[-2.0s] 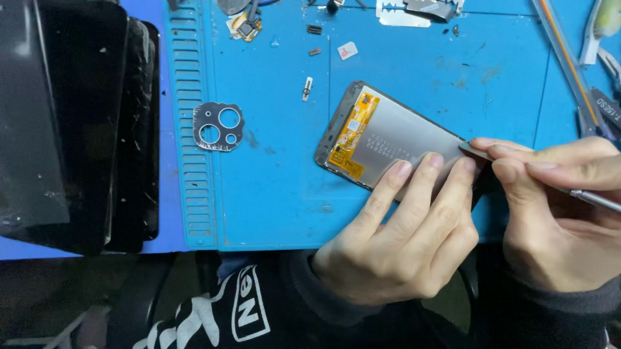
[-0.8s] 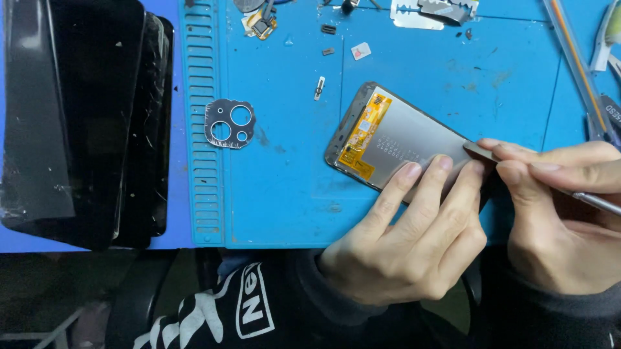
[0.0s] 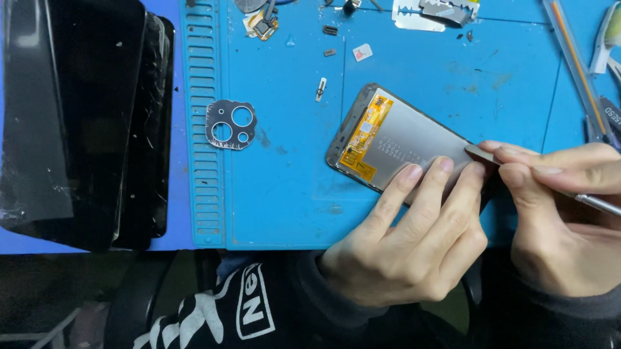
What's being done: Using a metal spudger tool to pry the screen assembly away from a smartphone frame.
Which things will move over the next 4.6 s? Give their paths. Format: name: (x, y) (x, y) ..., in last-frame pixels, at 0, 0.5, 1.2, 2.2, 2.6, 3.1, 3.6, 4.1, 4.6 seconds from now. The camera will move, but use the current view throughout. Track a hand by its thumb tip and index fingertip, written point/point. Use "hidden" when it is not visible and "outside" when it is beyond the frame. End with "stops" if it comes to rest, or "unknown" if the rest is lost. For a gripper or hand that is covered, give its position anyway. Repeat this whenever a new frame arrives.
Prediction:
smartphone screen assembly with orange flex cable: (416, 158) (417, 158) (418, 158) (449, 180) (425, 198) (407, 196) (402, 192) (404, 195) (403, 198)
metal spudger tool: (567, 194) (566, 192) (565, 193) outside (600, 207) (548, 192) (537, 196) (546, 201) (545, 203)
left hand: (467, 222)/(457, 196) (478, 224)/(459, 195) (477, 223)/(461, 195) (429, 245)/(433, 112) (406, 253)/(406, 163) (424, 228)/(431, 186) (415, 211)/(419, 186) (419, 219)/(423, 190) (420, 226)/(424, 194)
right hand: (515, 159)/(526, 178) (515, 152)/(537, 173) (514, 163)/(518, 177) (584, 168)/outside (534, 175)/(582, 190) (499, 172)/(519, 182) (488, 177)/(515, 190) (498, 179)/(505, 194) (491, 168)/(505, 186)

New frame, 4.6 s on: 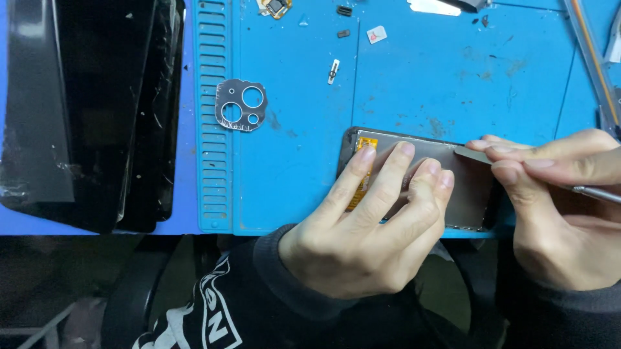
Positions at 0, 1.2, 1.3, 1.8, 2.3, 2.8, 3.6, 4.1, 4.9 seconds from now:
metal spudger tool: (562, 185) (550, 185) (558, 186) (552, 187) (549, 188) (555, 188) (553, 186) (550, 187) (544, 189)
right hand: (506, 151)/(519, 169) (497, 154)/(505, 172) (503, 154)/(516, 172) (497, 156)/(514, 174) (493, 152)/(504, 173) (501, 154)/(514, 172) (499, 154)/(522, 159) (495, 154)/(525, 165) (493, 154)/(514, 170)

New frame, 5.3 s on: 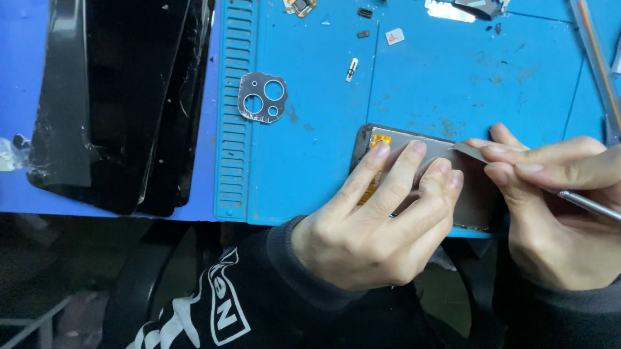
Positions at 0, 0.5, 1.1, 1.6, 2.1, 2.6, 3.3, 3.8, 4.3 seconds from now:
metal spudger tool: (552, 189) (549, 191) (547, 192) (550, 191) (548, 190) (589, 194) (550, 181) stops
left hand: (440, 208)/(448, 173) (433, 205)/(447, 174) (443, 205)/(450, 175) (443, 208)/(449, 173) (445, 206)/(450, 175) (440, 209)/(449, 183) (436, 211)/(441, 179) (426, 209)/(438, 178) (427, 209)/(439, 177)
right hand: (503, 155)/(510, 176) (503, 152)/(510, 176) (494, 156)/(512, 180) (501, 155)/(516, 174) (501, 156)/(532, 173) (538, 162)/(560, 169) (496, 148)/(528, 164) (496, 150)/(529, 157) (496, 153)/(517, 161)

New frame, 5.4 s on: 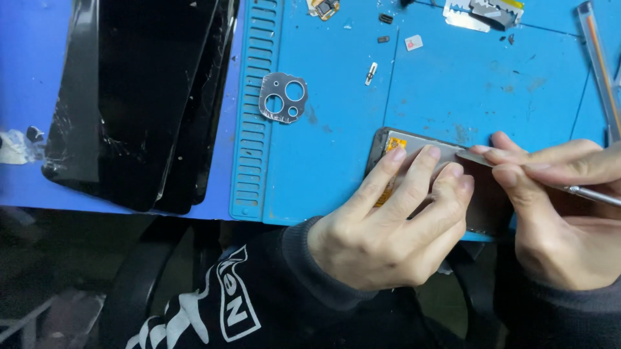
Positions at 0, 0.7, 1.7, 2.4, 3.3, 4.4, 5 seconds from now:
metal spudger tool: (559, 186) (551, 188) (544, 191) (554, 195) (540, 194) (544, 196) (547, 189)
right hand: (511, 156)/(536, 167) (501, 158)/(534, 172) (493, 159)/(531, 173) (498, 159)/(507, 169) (492, 161)/(516, 179) (498, 163)/(523, 184) (503, 169)/(525, 176)

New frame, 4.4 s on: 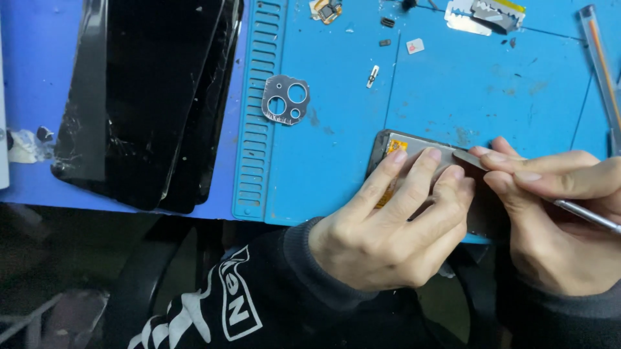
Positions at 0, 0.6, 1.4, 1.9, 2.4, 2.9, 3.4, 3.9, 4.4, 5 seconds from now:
metal spudger tool: (547, 198) (550, 192) (540, 197) (562, 192) (556, 174) (559, 173) (549, 174) (548, 171) stops
left hand: (454, 213)/(458, 176) (447, 212)/(460, 178) (455, 215)/(461, 179) (451, 220)/(459, 183) (441, 208)/(450, 171) (443, 209)/(452, 169) (444, 207)/(450, 170) (451, 211)/(455, 171) (449, 214)/(454, 172) (453, 216)/(457, 176)
right hand: (501, 165)/(526, 186) (506, 171)/(528, 179) (492, 167)/(528, 184) (510, 167)/(551, 141) (502, 148)/(528, 165) (508, 146)/(525, 161) (497, 156)/(521, 172) (492, 143)/(519, 156) (487, 143)/(508, 162) (490, 141)/(516, 159)

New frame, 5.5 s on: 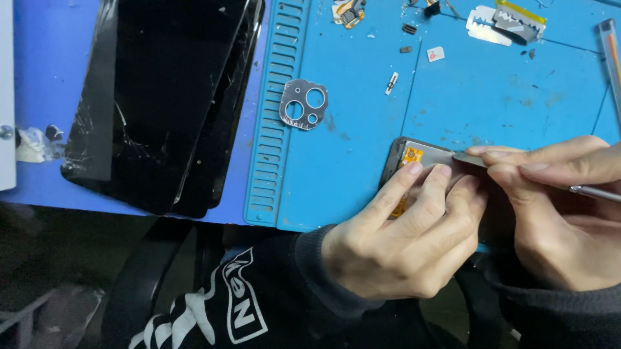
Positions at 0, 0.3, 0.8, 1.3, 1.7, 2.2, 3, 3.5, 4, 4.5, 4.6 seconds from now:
metal spudger tool: (560, 186) (552, 188) (556, 186) (557, 183) (563, 181) (553, 182) (549, 180) (546, 182) (552, 182) (556, 181) (546, 181)
left hand: (457, 226)/(470, 184) (465, 229)/(466, 189) (469, 227)/(465, 189) (467, 228)/(459, 192) (462, 225)/(465, 188) (465, 227)/(463, 189) (458, 228)/(459, 192) (465, 225)/(454, 199) stops
right hand: (504, 156)/(528, 168) (498, 157)/(526, 174) (500, 155)/(530, 172) (502, 158)/(527, 170) (505, 154)/(518, 175) (497, 154)/(524, 171) (492, 151)/(505, 172) (492, 155)/(500, 173) (498, 153)/(522, 168) (504, 159)/(533, 169) (493, 159)/(507, 173)

